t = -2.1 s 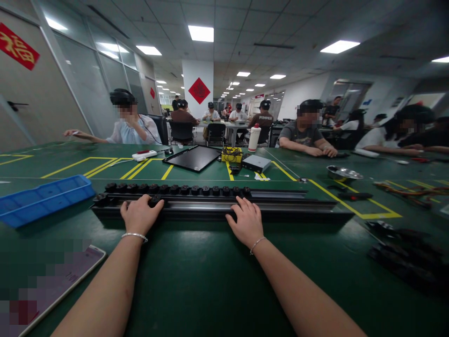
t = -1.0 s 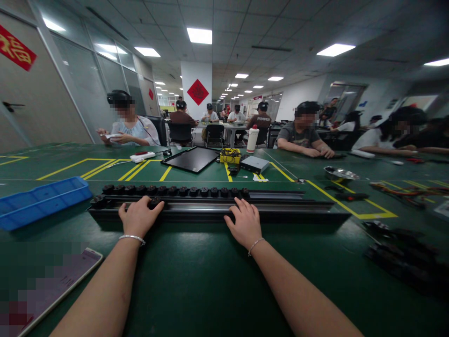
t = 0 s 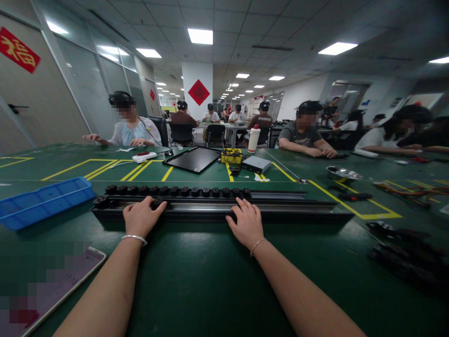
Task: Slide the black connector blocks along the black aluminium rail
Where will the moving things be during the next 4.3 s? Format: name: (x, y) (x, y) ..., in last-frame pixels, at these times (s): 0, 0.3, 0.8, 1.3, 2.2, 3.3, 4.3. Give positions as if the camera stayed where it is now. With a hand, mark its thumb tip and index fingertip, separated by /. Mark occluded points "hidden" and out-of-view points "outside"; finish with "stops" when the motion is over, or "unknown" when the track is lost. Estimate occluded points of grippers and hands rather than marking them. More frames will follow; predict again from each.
black connector block: (155, 203) (156, 203) (157, 201) (162, 202) (164, 203) (167, 203) (168, 203)
left hand: (166, 202)/(156, 207) (167, 203)/(157, 207) (163, 201)/(158, 206) (156, 200)/(157, 204) (154, 205)/(159, 205) stops

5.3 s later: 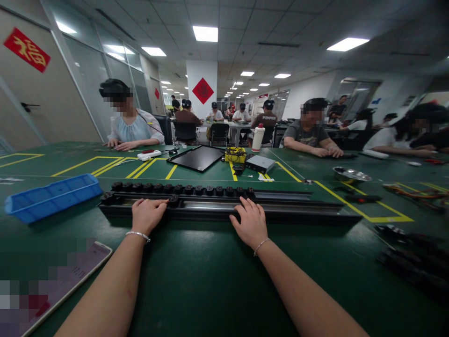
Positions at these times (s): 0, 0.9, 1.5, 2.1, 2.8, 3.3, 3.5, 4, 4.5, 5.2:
black connector block: (173, 200) (175, 200) (177, 201) (179, 202) (181, 201) (182, 201) (182, 201) (184, 201) (186, 201) (188, 202)
left hand: (164, 203)/(169, 203) (167, 204)/(171, 203) (170, 203)/(172, 203) (171, 203)/(173, 203) (174, 204)/(177, 205) (173, 203)/(177, 200) (172, 203)/(176, 202) (174, 204)/(178, 204) (177, 204)/(181, 204) (178, 205)/(183, 203)

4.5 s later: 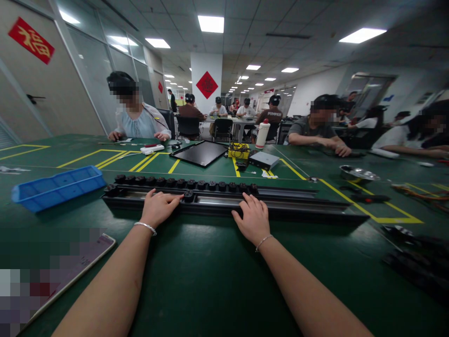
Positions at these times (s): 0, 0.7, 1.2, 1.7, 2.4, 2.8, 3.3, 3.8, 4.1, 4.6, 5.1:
black connector block: (189, 196) (191, 196) (192, 196) (192, 196) (194, 196) (196, 196) stops
left hand: (179, 198)/(183, 198) (180, 199)/(185, 197) (181, 200)/(185, 194) (181, 201)/(185, 198) (182, 201)/(187, 198) (186, 202)/(190, 200) (187, 201)/(190, 199) (188, 204)/(191, 200) (190, 206)/(192, 200) (194, 207)/(192, 202) (194, 206)/(194, 201)

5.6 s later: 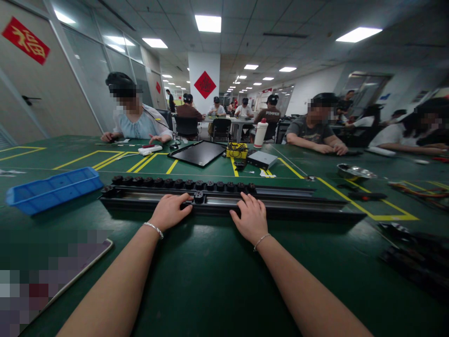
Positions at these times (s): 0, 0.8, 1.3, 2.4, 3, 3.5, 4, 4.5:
right hand: (232, 210)/(236, 207) (232, 210)/(236, 207) (232, 211)/(236, 207) (232, 210)/(236, 207) (232, 211)/(236, 207) (229, 216)/(225, 202) (218, 221)/(211, 202) (218, 221)/(212, 202)

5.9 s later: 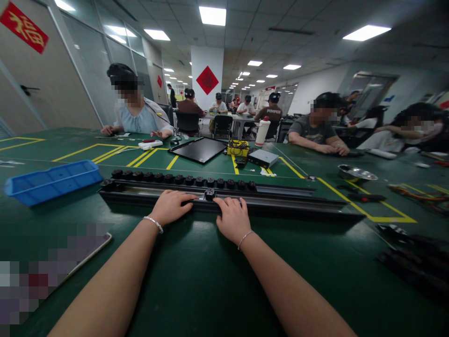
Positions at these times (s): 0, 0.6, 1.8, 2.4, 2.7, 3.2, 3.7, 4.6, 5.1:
black connector block: (210, 194) (210, 194) (213, 194) (215, 194) (215, 194) (217, 194) (218, 195) stops
right hand: (219, 215)/(214, 200) (221, 214)/(215, 200) (224, 213)/(216, 201) (224, 214)/(218, 202) (225, 213)/(219, 203) (226, 213)/(220, 203) (227, 212)/(222, 204) stops

